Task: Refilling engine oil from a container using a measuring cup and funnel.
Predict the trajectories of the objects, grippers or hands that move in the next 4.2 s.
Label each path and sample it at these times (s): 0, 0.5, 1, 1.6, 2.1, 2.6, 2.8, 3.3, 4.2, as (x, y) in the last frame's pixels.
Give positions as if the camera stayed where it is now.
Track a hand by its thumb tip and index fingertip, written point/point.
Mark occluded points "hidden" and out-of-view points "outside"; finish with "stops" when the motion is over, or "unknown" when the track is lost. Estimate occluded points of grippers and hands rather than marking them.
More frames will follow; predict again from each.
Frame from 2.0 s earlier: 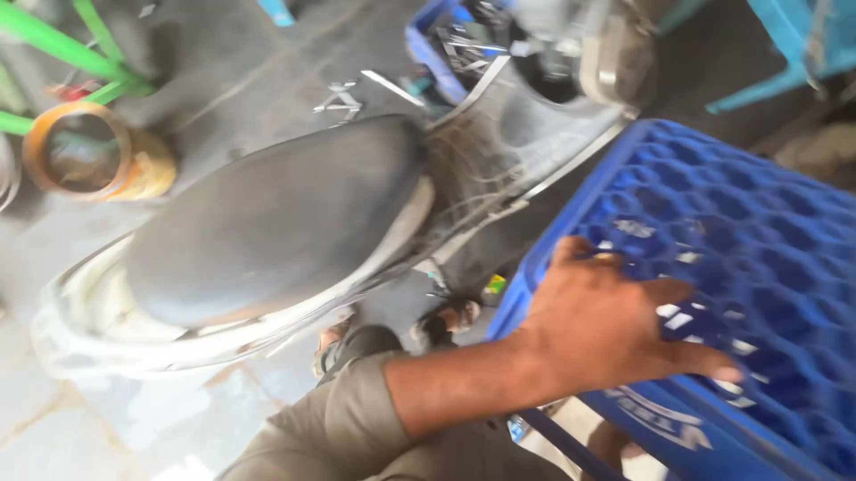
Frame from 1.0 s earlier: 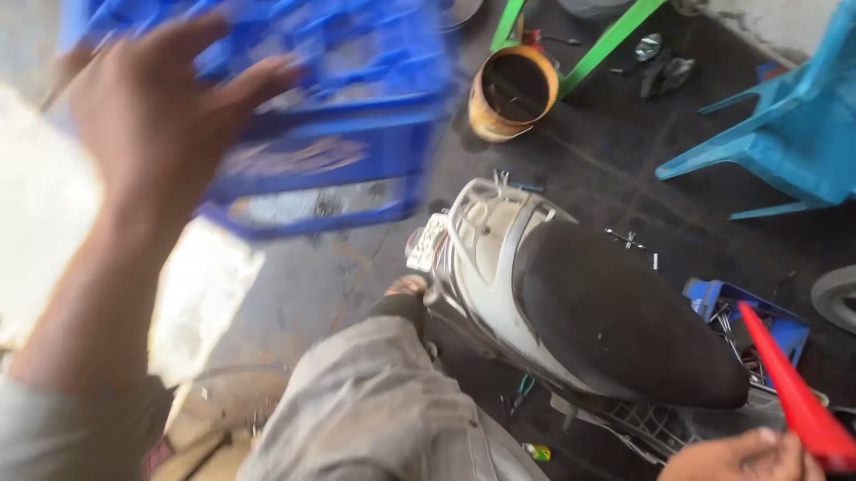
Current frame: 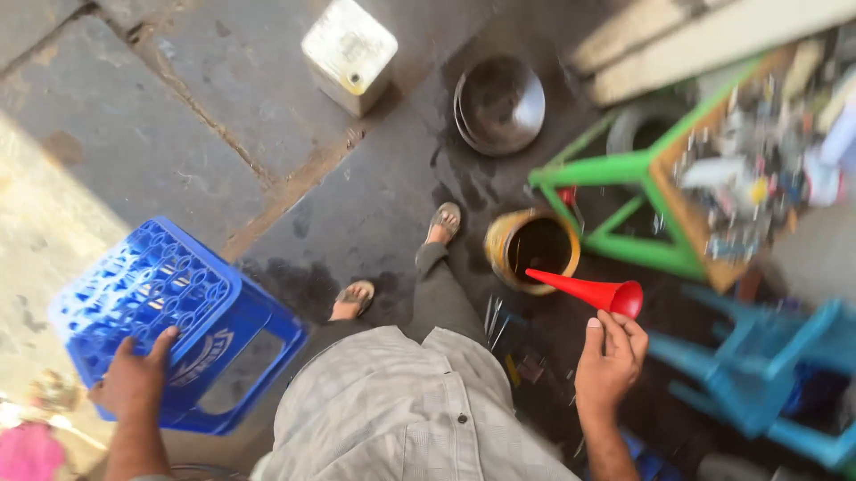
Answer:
blue plastic crate: (177, 325) (280, 310) (331, 273) (345, 233) (408, 118) (385, 219) (381, 232) (373, 243) (364, 196)
red plastic funnel: (599, 293) outside (423, 2) outside outside outside (415, 46) (401, 59) (372, 30)
left hand: (175, 328)/(131, 335) (304, 314)/(270, 321) (388, 335)/(359, 333) (344, 228)/(331, 233) (384, 109)/(375, 104) (383, 227)/(387, 216) (373, 241)/(374, 233) (374, 238)/(379, 232) (394, 214)/(399, 207)
right hand: (594, 321)/(601, 311) (572, 35)/(570, 24) (493, 42)/(497, 32) (507, 56)/(512, 51) outside (445, 57)/(446, 51) (422, 86)/(423, 80) (405, 84)/(406, 76) (399, 72)/(400, 70)

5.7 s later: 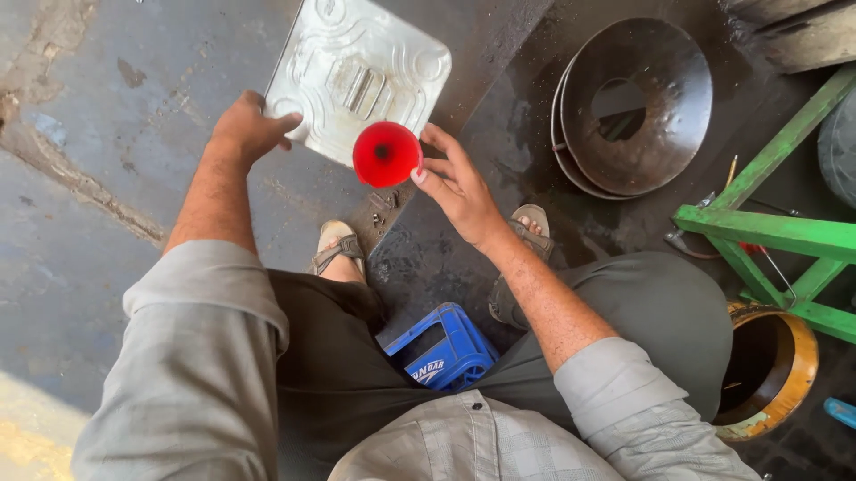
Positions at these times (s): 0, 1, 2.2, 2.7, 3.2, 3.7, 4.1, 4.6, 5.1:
red plastic funnel: (387, 154) (428, 171) stops
square metal oil tin: (358, 83) (370, 92) (368, 97) (385, 99) stops
dark round metal pan: (637, 107) (637, 107) (637, 107) (625, 112) (624, 115) (553, 149) (520, 192) (499, 209) (481, 220)
left hand: (299, 121)/(256, 98) (286, 116)/(278, 125) (288, 124)/(277, 114) (321, 115)/(288, 95) (332, 102)/(292, 82) (353, 68)/(318, 42) (380, 73)/(344, 51) (326, 82)/(282, 51) (328, 62)/(293, 30)
right hand: (419, 169)/(429, 125) (450, 148)/(434, 142) (517, 173)/(509, 169) (595, 174)/(578, 178) (600, 167)/(599, 168) (535, 243)/(546, 243) (527, 280)/(534, 274) (503, 282)/(507, 276) (486, 290)/(497, 277)

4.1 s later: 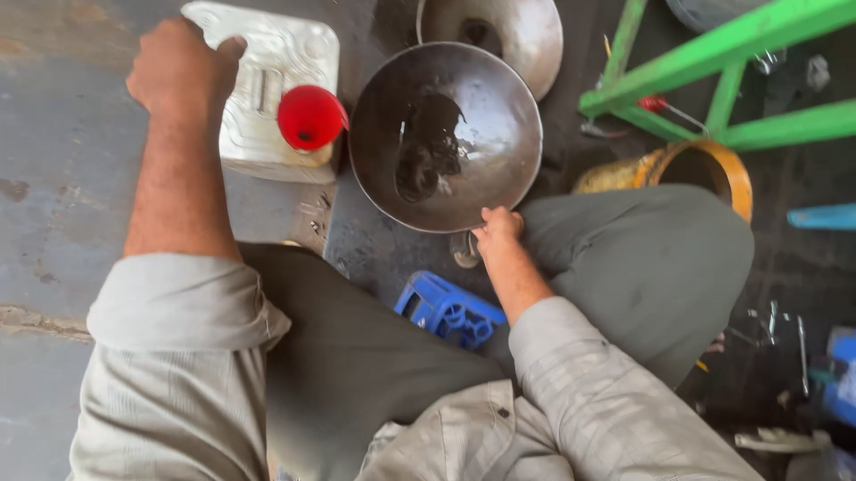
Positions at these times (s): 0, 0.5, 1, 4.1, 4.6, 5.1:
dark round metal pan: (445, 138) (438, 167) (429, 173) (423, 167) stops
left hand: (243, 48)/(201, 43) (188, 66)/(132, 52) (189, 58)/(143, 42) unknown
right hand: (486, 209)/(491, 203) (471, 228)/(473, 222) (459, 242)/(465, 227) (561, 178)/(586, 174) (544, 163)/(574, 158) (542, 163)/(566, 159)

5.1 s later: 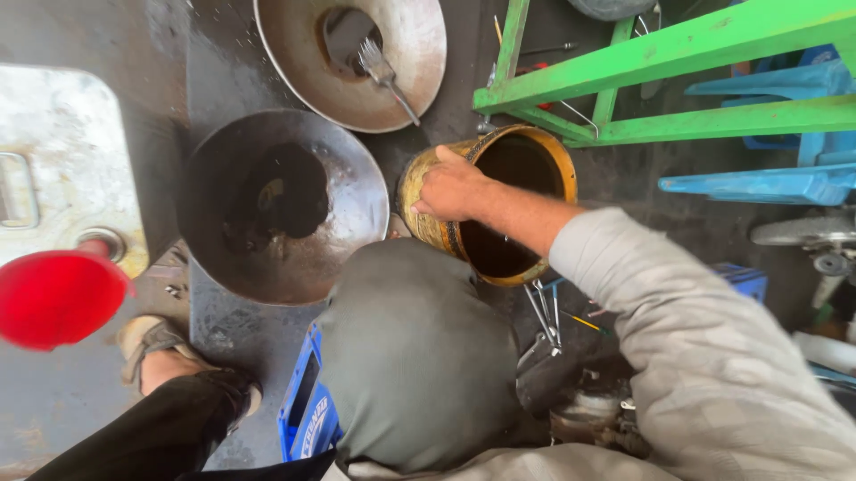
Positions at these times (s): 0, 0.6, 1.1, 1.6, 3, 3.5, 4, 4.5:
blue plastic crate: (308, 398) (308, 398) (308, 398) (335, 373) (284, 449) stops
yellow oil bucket: (492, 204) (509, 202) (514, 203) (469, 208) stops
right hand: (418, 213)/(444, 203) (464, 268)/(463, 258) (405, 248)/(404, 240) (418, 259)/(419, 254) (463, 304)/(465, 298) (394, 230)/(407, 215) (380, 236)/(402, 227) (372, 237)/(393, 225)

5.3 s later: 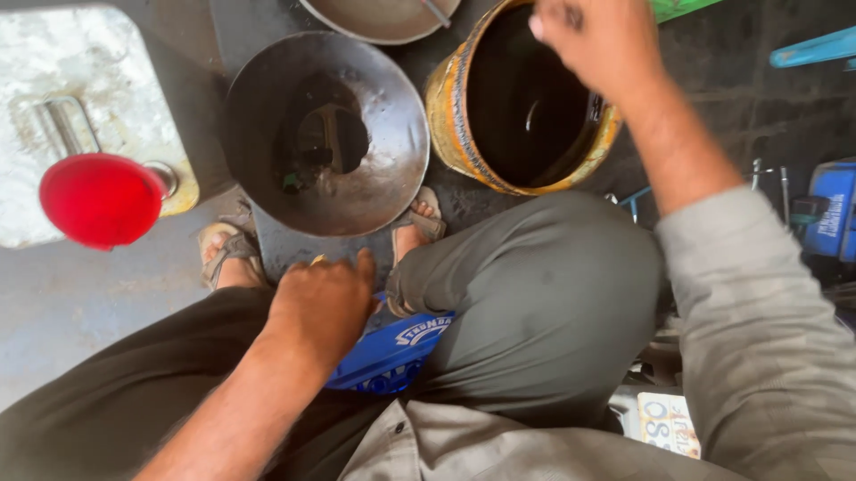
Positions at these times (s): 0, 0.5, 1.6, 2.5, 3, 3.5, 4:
red plastic funnel: (104, 200) (104, 200) (104, 200) (104, 200) (104, 200) (131, 198) (143, 190)
oily measuring cup: hidden hidden (552, 108) (434, 103) (327, 111) (284, 118) (248, 122)
left hand: (374, 305)/(358, 264) (369, 308)/(350, 259) (352, 298)/(324, 271) outside outside (60, 227)/(56, 234) (84, 218)/(82, 224)
right hand: (538, 31)/(551, 23) (543, 104)/(537, 97) (593, 96)/(595, 87) (519, 70)/(509, 63) (398, 78)/(393, 76) (354, 85)/(350, 79) (324, 84)/(315, 76)

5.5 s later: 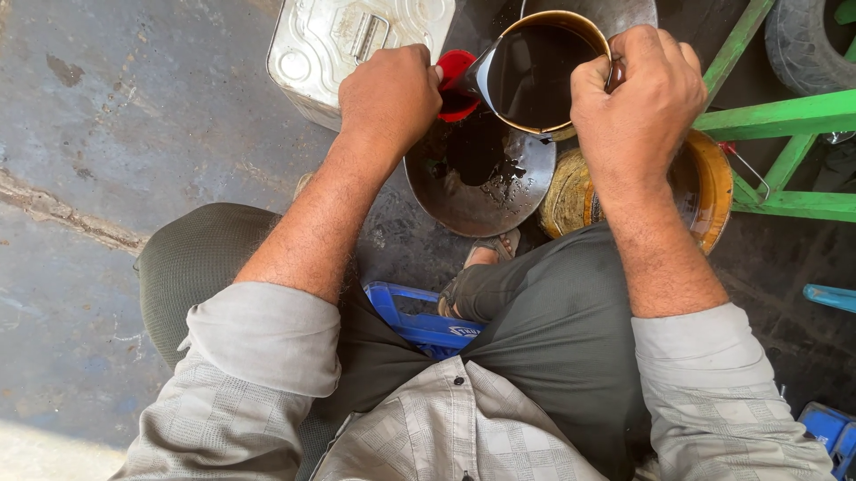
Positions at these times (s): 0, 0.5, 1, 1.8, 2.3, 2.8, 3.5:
oily measuring cup: (542, 75) (543, 71) (546, 66) (550, 61) (555, 56) (558, 54) (549, 55)
right hand: (620, 75)/(615, 69) (616, 76)/(614, 63) (622, 62)/(614, 40) (625, 54)/(623, 22) (641, 44)/(634, 40) (649, 40)/(639, 45) (641, 39)/(630, 47)

